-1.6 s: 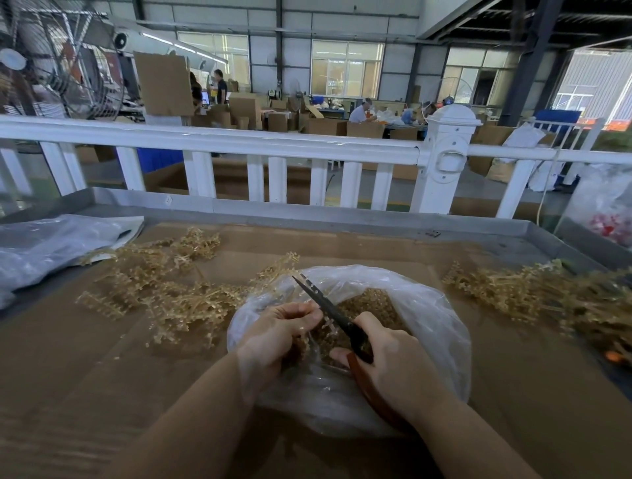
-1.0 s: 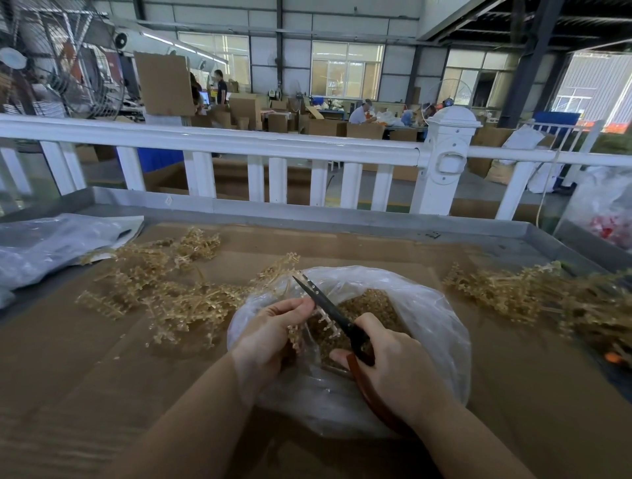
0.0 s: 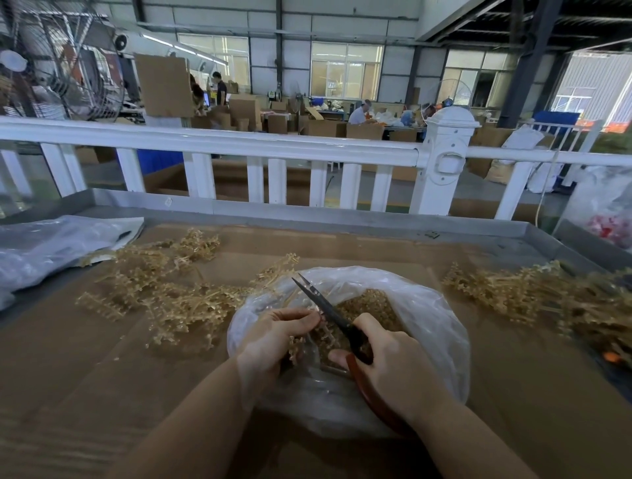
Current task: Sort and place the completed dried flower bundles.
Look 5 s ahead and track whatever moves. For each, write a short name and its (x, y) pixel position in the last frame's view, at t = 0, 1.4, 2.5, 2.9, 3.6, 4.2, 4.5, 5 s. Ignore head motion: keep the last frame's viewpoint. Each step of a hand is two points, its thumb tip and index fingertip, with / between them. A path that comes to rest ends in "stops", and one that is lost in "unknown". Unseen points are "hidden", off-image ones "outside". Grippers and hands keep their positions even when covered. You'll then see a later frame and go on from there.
red-handled scissors: (353, 334) (355, 330) (368, 314) (370, 307) (367, 303) (355, 316) (356, 319) (350, 336)
golden dried flower sprig: (309, 334) (314, 334) (323, 314) (324, 319) (333, 315) (333, 317) (319, 310) (313, 302)
left hand: (321, 322)/(325, 319) (326, 322)/(326, 322) (313, 323)/(315, 315) (323, 334)/(308, 303) (329, 334)/(325, 302) (345, 342)/(341, 327) (327, 319)/(323, 319) (318, 319)/(316, 312)
right hand: (328, 349)/(349, 342) (330, 344)/(348, 334) (352, 327)/(355, 307) (354, 320)/(360, 299) (352, 316)/(354, 300) (349, 331)/(341, 308) (337, 336)/(345, 314) (330, 354)/(341, 331)

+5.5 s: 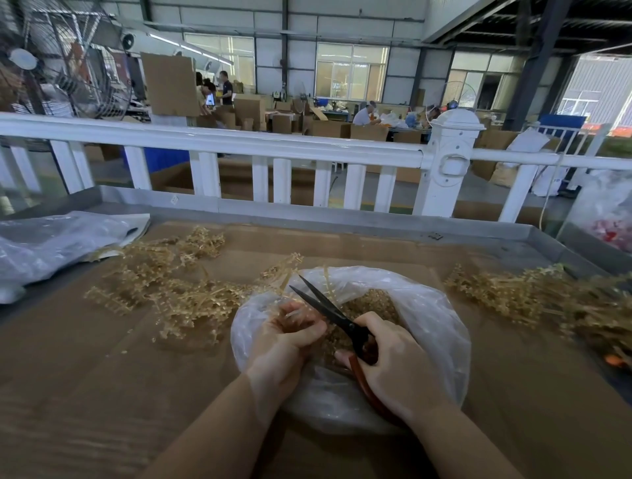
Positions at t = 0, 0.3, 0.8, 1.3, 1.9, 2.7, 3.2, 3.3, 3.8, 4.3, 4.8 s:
golden dried flower sprig: (314, 300) (313, 303) (298, 310) (299, 305) (292, 295) (293, 297) (288, 299) (289, 299) (300, 304) stops
left hand: (326, 331)/(315, 306) (319, 324)/(303, 306) (319, 328)/(312, 306) (318, 317)/(309, 308) (308, 316)/(301, 298) (313, 321)/(306, 304) (319, 320)/(299, 306) (320, 319)/(297, 302) (325, 330)/(306, 314) (326, 332)/(304, 314) (326, 333)/(322, 303)
right hand: (335, 352)/(345, 329) (337, 351)/(348, 325) (339, 350)/(352, 327) (338, 353)/(351, 328) (336, 360)/(347, 331) (333, 360)/(344, 334) (334, 358)/(351, 343) (335, 359)/(351, 344) (335, 360)/(349, 333) (334, 358)/(351, 337) (336, 353)/(354, 336)

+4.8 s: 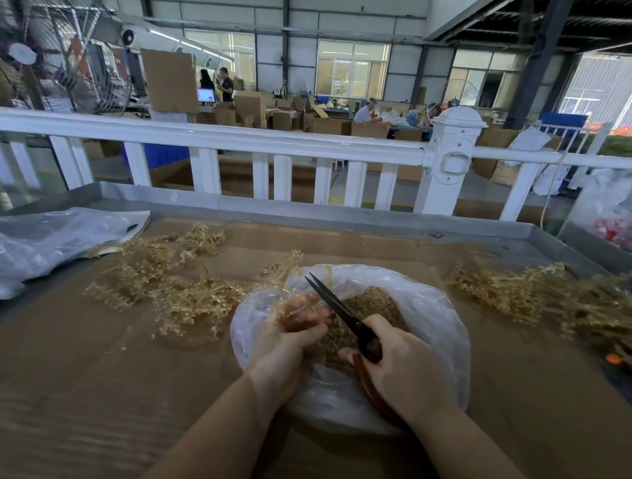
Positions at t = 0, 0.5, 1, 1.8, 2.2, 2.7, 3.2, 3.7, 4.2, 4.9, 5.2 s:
golden dried flower sprig: (299, 304) (305, 300) (302, 302) (312, 301) (314, 305) (313, 303) (313, 302) (310, 302) (313, 303) (309, 303) (306, 302)
left hand: (327, 330)/(322, 300) (316, 316)/(312, 311) (313, 318)/(315, 308) (307, 303)/(312, 303) (311, 309)/(315, 306) (314, 315)/(313, 316) (317, 317)/(320, 320) (313, 314)/(316, 313) (321, 320)/(324, 320) (311, 309)/(310, 315) (310, 309)/(314, 307)

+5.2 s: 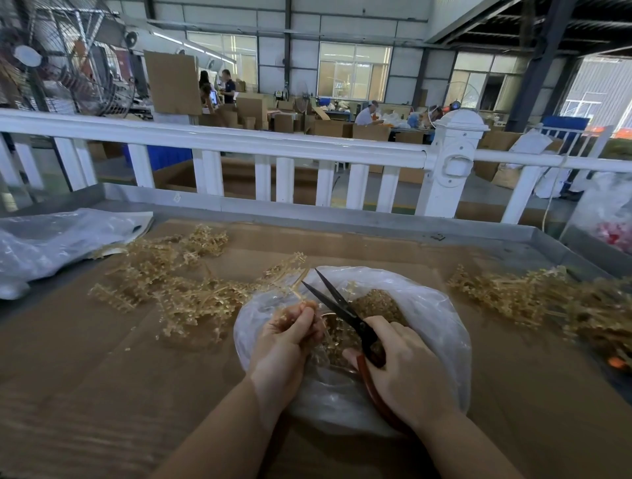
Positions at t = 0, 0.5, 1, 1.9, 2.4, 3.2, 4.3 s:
right hand: (345, 349)/(355, 324) (339, 355)/(348, 324) (334, 357)/(347, 336) (333, 355)/(347, 335) (336, 355)/(350, 339) (337, 355)/(349, 332) (335, 353)/(346, 327)

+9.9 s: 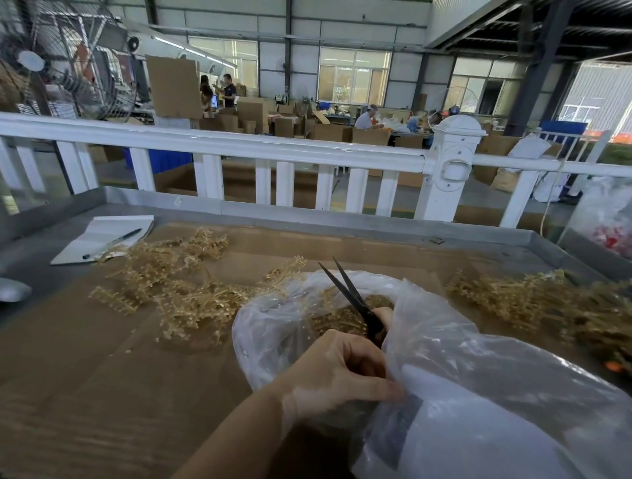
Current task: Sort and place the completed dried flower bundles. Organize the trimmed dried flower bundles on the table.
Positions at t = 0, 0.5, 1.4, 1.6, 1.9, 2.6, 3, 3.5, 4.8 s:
clear plastic bag with paper sheet: (489, 400) (499, 396) (521, 364) (580, 389) hidden hidden hidden hidden hidden
left hand: (401, 390)/(405, 385) (409, 362)/(403, 366) (435, 348)/(436, 311) (367, 308)/(373, 308) (324, 316)/(318, 313) (331, 338)/(303, 297) (324, 308)/(322, 307) (320, 322)/(317, 305) (325, 316)/(317, 299)

